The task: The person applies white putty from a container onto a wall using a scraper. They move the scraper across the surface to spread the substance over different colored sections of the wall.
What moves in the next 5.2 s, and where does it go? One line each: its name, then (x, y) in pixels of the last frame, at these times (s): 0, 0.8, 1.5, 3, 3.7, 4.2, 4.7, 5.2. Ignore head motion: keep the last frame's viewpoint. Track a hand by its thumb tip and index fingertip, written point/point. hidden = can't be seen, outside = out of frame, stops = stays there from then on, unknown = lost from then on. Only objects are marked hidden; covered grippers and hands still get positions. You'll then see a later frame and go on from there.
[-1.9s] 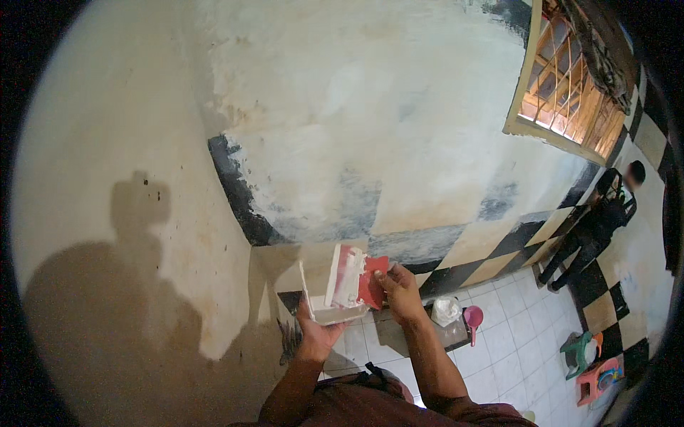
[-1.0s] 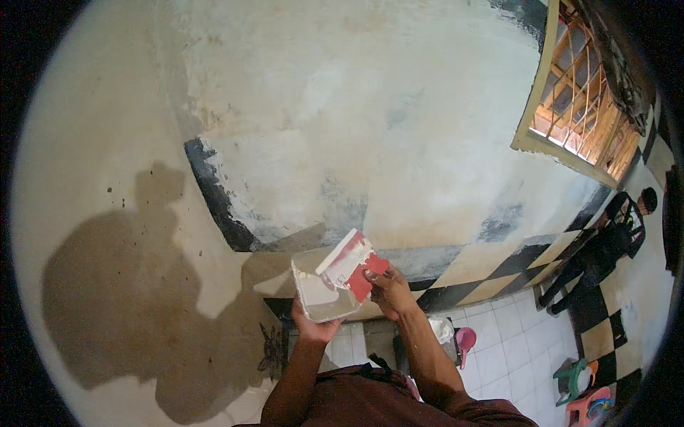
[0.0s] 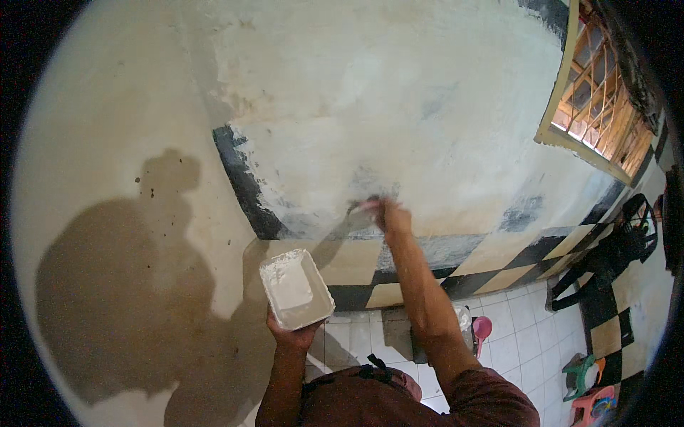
white plastic putty container: (296, 289) (300, 288) (304, 291) (303, 294) (310, 299) (307, 305) (307, 308) (302, 315)
red plastic scraper: (370, 205) (384, 246) (391, 192) (382, 220) (397, 125) (380, 240) (404, 177) (389, 230)
left hand: (269, 298)/(291, 278) (272, 298)/(295, 278) (273, 299)/(299, 280) (273, 302)/(296, 282) (282, 306)/(306, 286) (277, 311)/(298, 293) (280, 315)/(301, 297) (277, 321)/(295, 303)
right hand: (385, 198)/(376, 201) (387, 245)/(382, 248) (409, 197)/(403, 198) (376, 236)/(368, 221) (398, 156)/(388, 136) (379, 261)/(369, 245) (401, 201)/(393, 180) (380, 255)/(381, 244)

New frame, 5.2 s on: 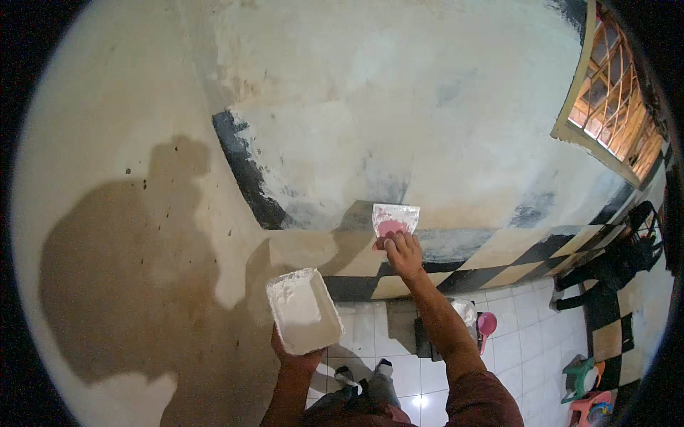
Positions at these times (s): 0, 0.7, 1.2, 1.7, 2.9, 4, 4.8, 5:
white plastic putty container: (303, 312) (310, 311) (306, 312) (304, 314) (315, 317) (313, 314) (346, 309) (346, 312)
red plastic scraper: (394, 223) (444, 229) (339, 219) (388, 199) (458, 229) (390, 254) (377, 310) (378, 309)
left hand: (277, 318)/(296, 299) (283, 316)/(300, 299) (276, 319)/(295, 301) (280, 319)/(297, 303) (288, 320)/(305, 306) (287, 319)/(304, 303) (322, 312)/(343, 299) (323, 316)/(343, 302)
right hand: (384, 249)/(386, 237) (431, 240)/(432, 240) (338, 239)/(340, 233) (388, 221)/(384, 209) (447, 242)/(448, 246) (386, 269)/(381, 258) (387, 312)/(388, 299) (385, 308)/(387, 300)

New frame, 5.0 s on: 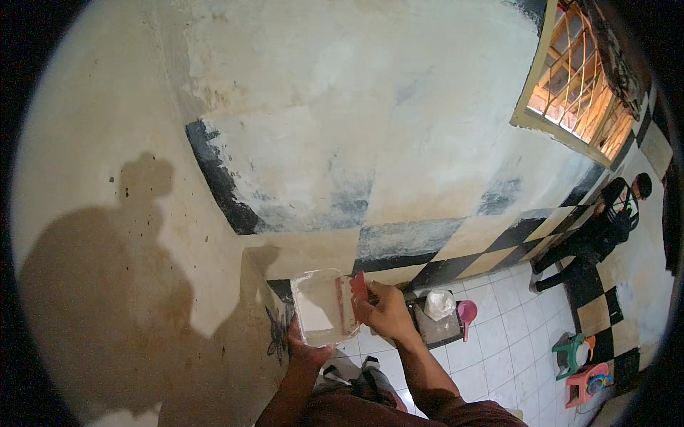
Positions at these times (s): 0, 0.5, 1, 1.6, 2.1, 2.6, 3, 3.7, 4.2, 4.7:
white plastic putty container: (322, 307) (319, 312) (316, 307) (309, 302) (288, 305) (262, 317) (262, 314) (260, 316) (257, 316) (270, 309)
red plastic scraper: (352, 300) (333, 299) (342, 293) (338, 286) (314, 242) (279, 243) (273, 228) (265, 193) (274, 230) (307, 235)
left hand: (300, 313)/(318, 298) (299, 315)/(316, 297) (292, 310)/(313, 290) (281, 305)/(300, 290) (261, 311)/(279, 293) (239, 326)/(251, 306) (239, 324)/(251, 304) (237, 326)/(247, 305) (234, 326)/(246, 305) (242, 321)/(255, 301)
right hand: (358, 299)/(359, 291) (341, 303)/(342, 296) (354, 296)/(349, 291) (355, 284)/(349, 275) (325, 251)/(323, 249) (279, 252)/(276, 247) (284, 221)/(276, 219) (276, 197)/(268, 196) (282, 226)/(275, 229) (302, 242)/(298, 241)

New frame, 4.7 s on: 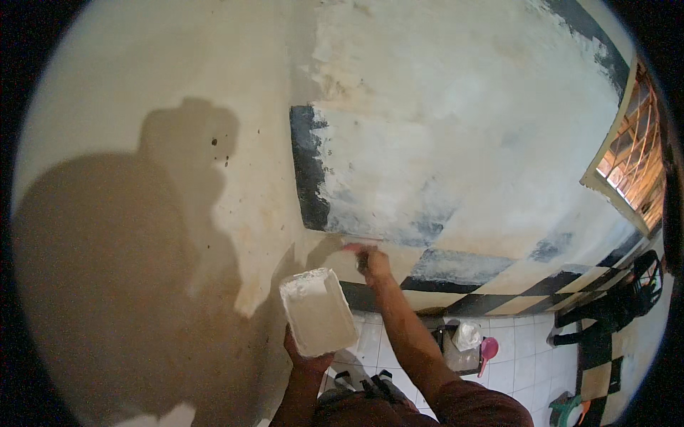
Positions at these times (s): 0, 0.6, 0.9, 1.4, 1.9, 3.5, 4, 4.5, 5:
white plastic putty container: (318, 313) (310, 317) (311, 317) (312, 318) (317, 317) (312, 319) (311, 323) (309, 323) (302, 326)
red plastic scraper: (360, 246) (357, 257) (368, 224) (372, 239) (374, 204) (342, 241) (410, 255) (326, 262) (350, 210)
left hand: (287, 320)/(305, 302) (283, 322)/(301, 306) (284, 322)/(302, 305) (287, 322)/(304, 306) (292, 320)/(312, 306) (281, 324)/(301, 307) (281, 329)/(300, 312) (278, 330)/(298, 312) (276, 332)/(294, 314)
right hand: (354, 251)/(350, 250) (361, 255)/(354, 260) (379, 226)/(372, 232) (383, 242)/(375, 248) (395, 205)/(387, 211) (327, 255)/(337, 243) (394, 255)/(396, 257) (316, 264)/(319, 259) (356, 211)/(355, 212)

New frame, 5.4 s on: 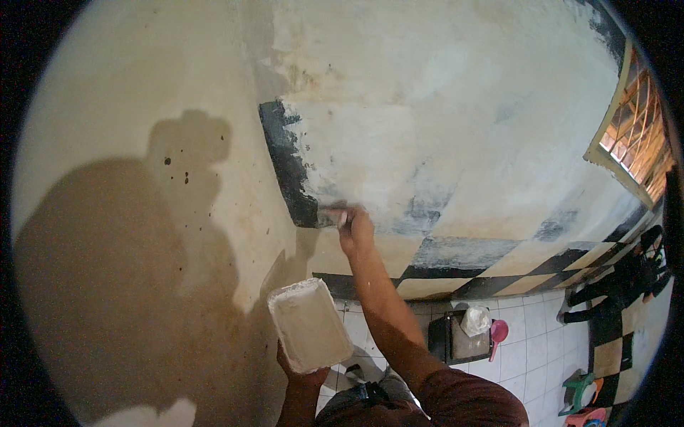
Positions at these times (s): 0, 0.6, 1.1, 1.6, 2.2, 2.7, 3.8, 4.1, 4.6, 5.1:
white plastic putty container: (310, 326) (309, 326) (321, 321) (324, 320) (328, 319) (335, 315) (345, 315) (347, 315) (349, 318) (353, 318)
red plastic scraper: (338, 212) (333, 212) (372, 232) (378, 238) (413, 246) (405, 256) (385, 235) (468, 168) (418, 249) (414, 229)
right hand: (359, 208)/(358, 207) (341, 211)/(339, 208) (374, 226)/(369, 227) (376, 235)/(376, 238) (399, 251)/(400, 254) (401, 258)/(393, 262) (374, 249)/(380, 250) (450, 194)/(455, 199) (413, 266)/(412, 251) (400, 245)/(402, 230)

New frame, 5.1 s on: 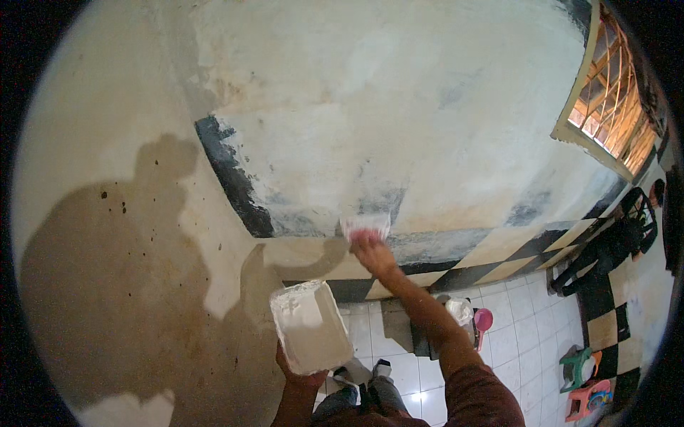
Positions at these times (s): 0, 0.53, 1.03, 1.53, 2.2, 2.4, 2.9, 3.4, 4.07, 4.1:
white plastic putty container: (311, 328) (302, 332) (294, 335) (295, 333) (307, 333) (308, 333) (309, 333) (310, 334) (317, 331) (317, 331)
red plastic scraper: (366, 231) (358, 131) (329, 230) (327, 247) (370, 233) (369, 256) (388, 206) (376, 225) (395, 146) (394, 145)
left hand: (280, 337)/(299, 319) (271, 338)/(291, 318) (265, 345)/(282, 324) (266, 341)/(282, 319) (278, 341)/(296, 320) (278, 343)/(297, 324) unknown
right hand: (354, 249)/(353, 233) (340, 171)/(339, 170) (319, 253)/(320, 244) (318, 259)/(318, 248) (364, 248)/(361, 234) (364, 272)/(362, 262) (374, 227)/(374, 212) (358, 243)/(362, 242) (385, 178)/(386, 173) (382, 181)/(381, 175)

